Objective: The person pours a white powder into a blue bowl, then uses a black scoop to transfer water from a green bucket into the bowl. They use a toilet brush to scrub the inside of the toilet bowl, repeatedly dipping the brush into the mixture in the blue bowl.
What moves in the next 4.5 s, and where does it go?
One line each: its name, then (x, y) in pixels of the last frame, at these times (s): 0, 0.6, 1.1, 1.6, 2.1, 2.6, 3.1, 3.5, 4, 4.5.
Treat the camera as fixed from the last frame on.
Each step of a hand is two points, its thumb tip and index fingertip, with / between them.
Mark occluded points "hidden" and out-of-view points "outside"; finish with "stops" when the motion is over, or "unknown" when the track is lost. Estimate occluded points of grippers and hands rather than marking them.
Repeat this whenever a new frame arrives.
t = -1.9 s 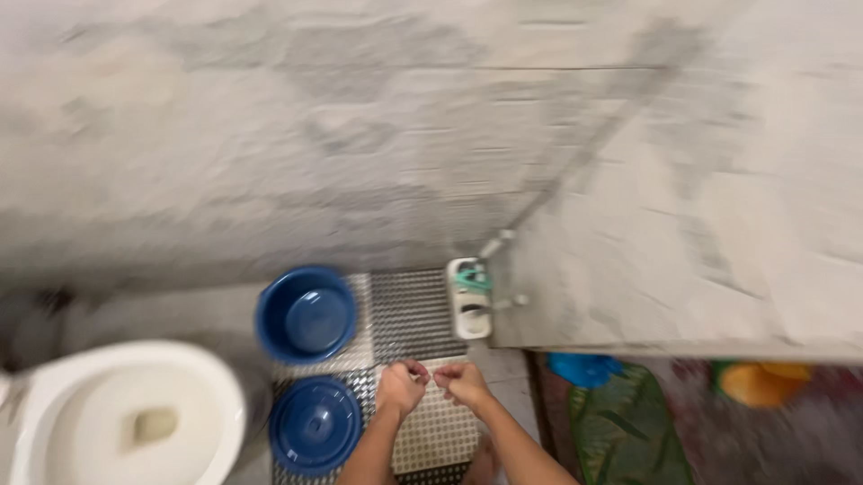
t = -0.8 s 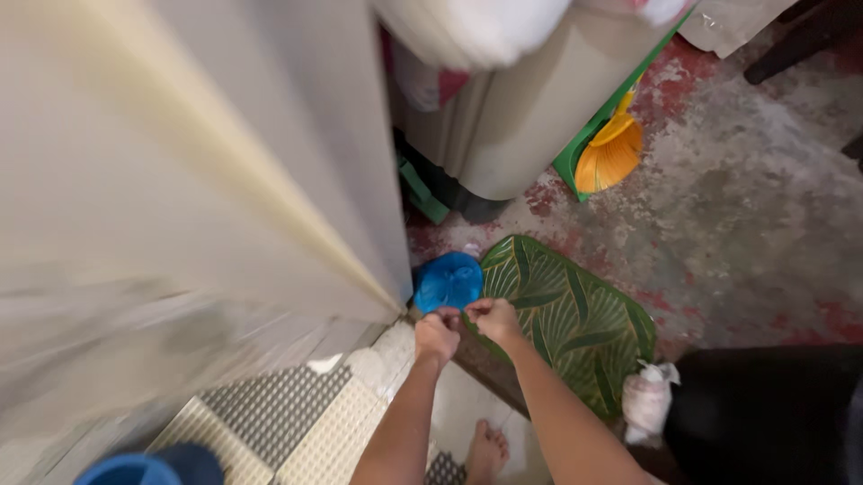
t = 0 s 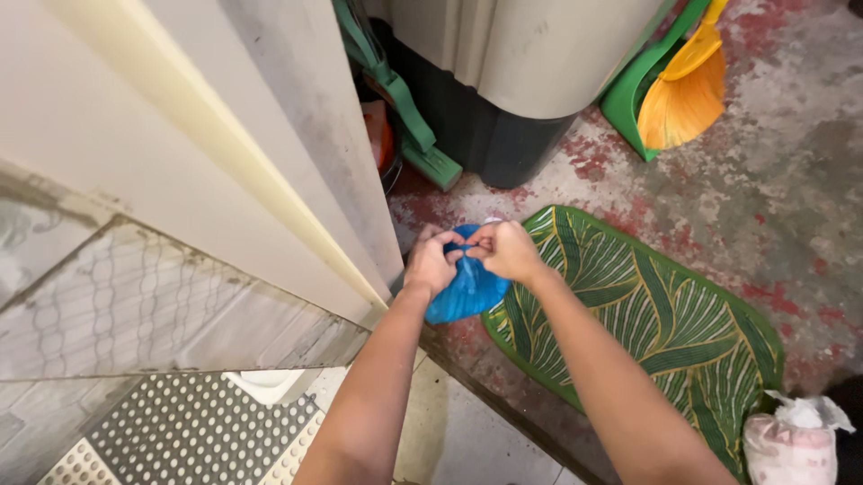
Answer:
blue plastic bag: (465, 276) (469, 255) (481, 244) (485, 236) (486, 231) (500, 221) (471, 224) (465, 221) (479, 224) (466, 211)
left hand: (458, 253)/(459, 243) (467, 228)/(461, 231) (490, 252)/(471, 232) (472, 265)/(467, 246) (476, 249)/(472, 235) (475, 217)/(474, 201) (432, 278)/(459, 267) (438, 267)/(455, 239) (486, 286)/(441, 256) (503, 297)/(488, 245)
right hand: (472, 255)/(472, 245) (486, 259)/(494, 255) (504, 241)/(490, 218) (524, 213)/(528, 185) (517, 200)/(523, 193) (551, 160)/(560, 161) (494, 226)/(487, 219) (489, 225)/(477, 195) (480, 219)/(482, 203) (498, 207)/(495, 196)

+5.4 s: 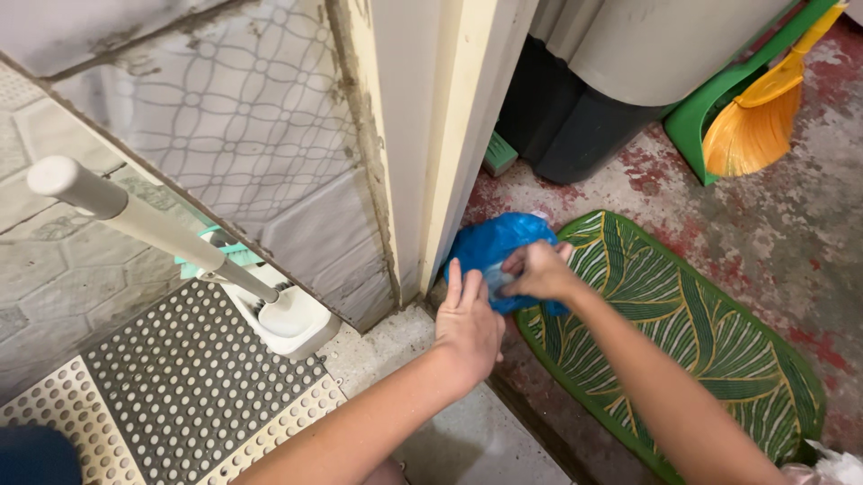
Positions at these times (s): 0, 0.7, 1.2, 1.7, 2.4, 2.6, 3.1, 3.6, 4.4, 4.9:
blue plastic bag: (502, 261) (550, 269) (510, 295) stops
small white plastic cup: (499, 279) (576, 268) (173, 339) outside outside outside outside hidden outside (446, 364)
left hand: (494, 357)/(478, 326) (505, 362)/(521, 329) (108, 372)/(115, 362) outside outside outside outside outside (21, 427)/(22, 418) (352, 379)/(357, 370)
right hand: (502, 296)/(508, 271) (608, 258)/(599, 240) (195, 316)/(203, 295) outside outside outside outside unknown

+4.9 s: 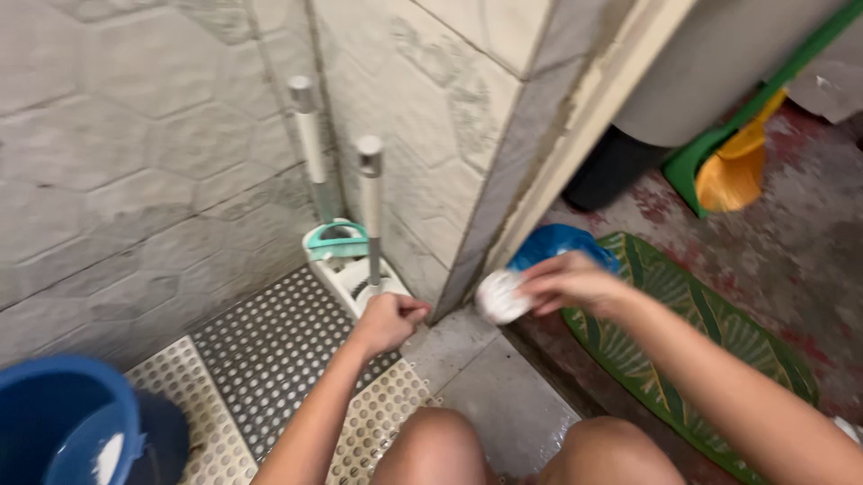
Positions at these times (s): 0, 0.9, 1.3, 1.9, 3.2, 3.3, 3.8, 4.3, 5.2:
blue plastic bag: (560, 253) (632, 257) (558, 285) (581, 387) hidden hidden hidden hidden hidden
left hand: (422, 314)/(424, 309) (616, 282)/(613, 269) (476, 323)/(473, 326) (289, 430)/(266, 438) outside outside outside outside outside
right hand: (524, 287)/(522, 282) (655, 254)/(659, 244) (581, 288)/(592, 280) (338, 385)/(335, 377) outside outside outside outside outside

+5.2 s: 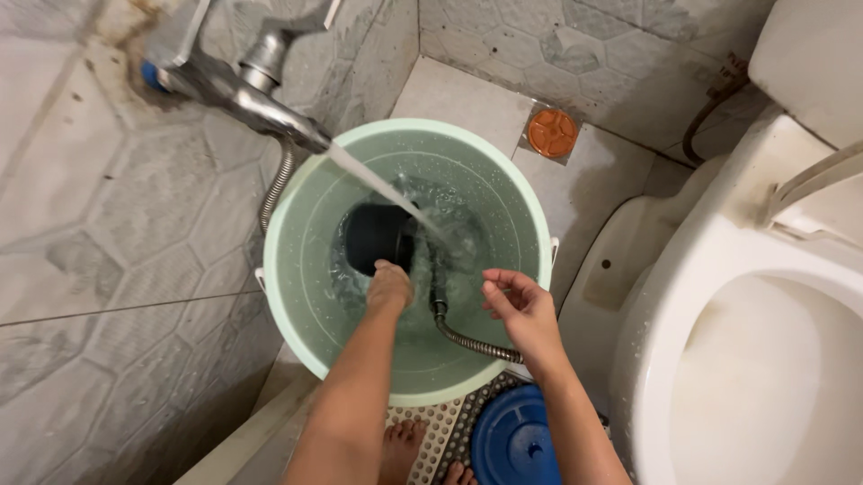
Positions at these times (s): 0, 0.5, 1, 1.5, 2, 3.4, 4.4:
black scoop with handle: (380, 238) (379, 241) outside hidden hidden hidden hidden
left hand: (399, 273)/(379, 265) (377, 267)/(383, 279) (472, 458)/(453, 479) outside outside outside outside
right hand: (486, 284)/(484, 275) (518, 297)/(509, 284) (696, 383)/(668, 369) outside outside outside outside

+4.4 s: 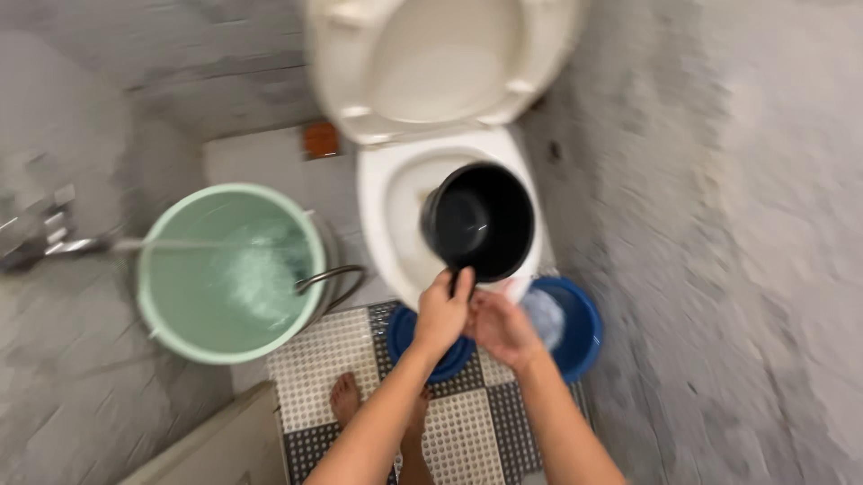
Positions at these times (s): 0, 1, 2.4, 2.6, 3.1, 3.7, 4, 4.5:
black scoop with handle: (479, 222) (272, 278) (575, 353) (657, 370) (704, 387) (675, 366) (590, 317) (277, 274)
left hand: (468, 269)/(464, 273) (253, 331)/(260, 332) (528, 271)/(533, 282) (593, 310)/(594, 313) (619, 351)/(617, 332) (613, 347)/(611, 339) (495, 334)/(495, 330) (271, 338)/(274, 331)
right hand: (486, 283)/(464, 296) (307, 302)/(302, 287) (579, 459)/(597, 438) (647, 457)/(667, 451) (676, 448)/(696, 446) (645, 447)/(660, 431) (574, 396)/(591, 384) (328, 320)/(319, 297)

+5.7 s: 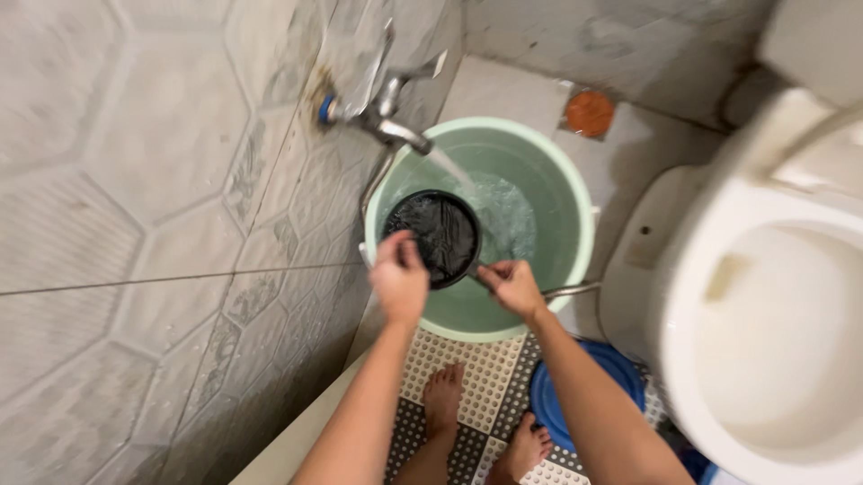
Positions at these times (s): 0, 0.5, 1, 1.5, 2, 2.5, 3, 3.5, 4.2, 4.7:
black scoop with handle: (431, 238) (639, 382) outside outside outside (766, 348) (481, 197) (451, 219) (606, 340) outside
left hand: (405, 244)/(404, 236) (466, 303)/(497, 306) outside outside outside (538, 316)/(539, 306) (428, 261)/(428, 252) (435, 249)/(435, 243) (465, 283)/(483, 290) outside
right hand: (480, 268)/(480, 278) outside outside outside outside outside/(778, 479) (501, 257)/(504, 236) (475, 245)/(479, 250) (669, 479)/(661, 456) outside

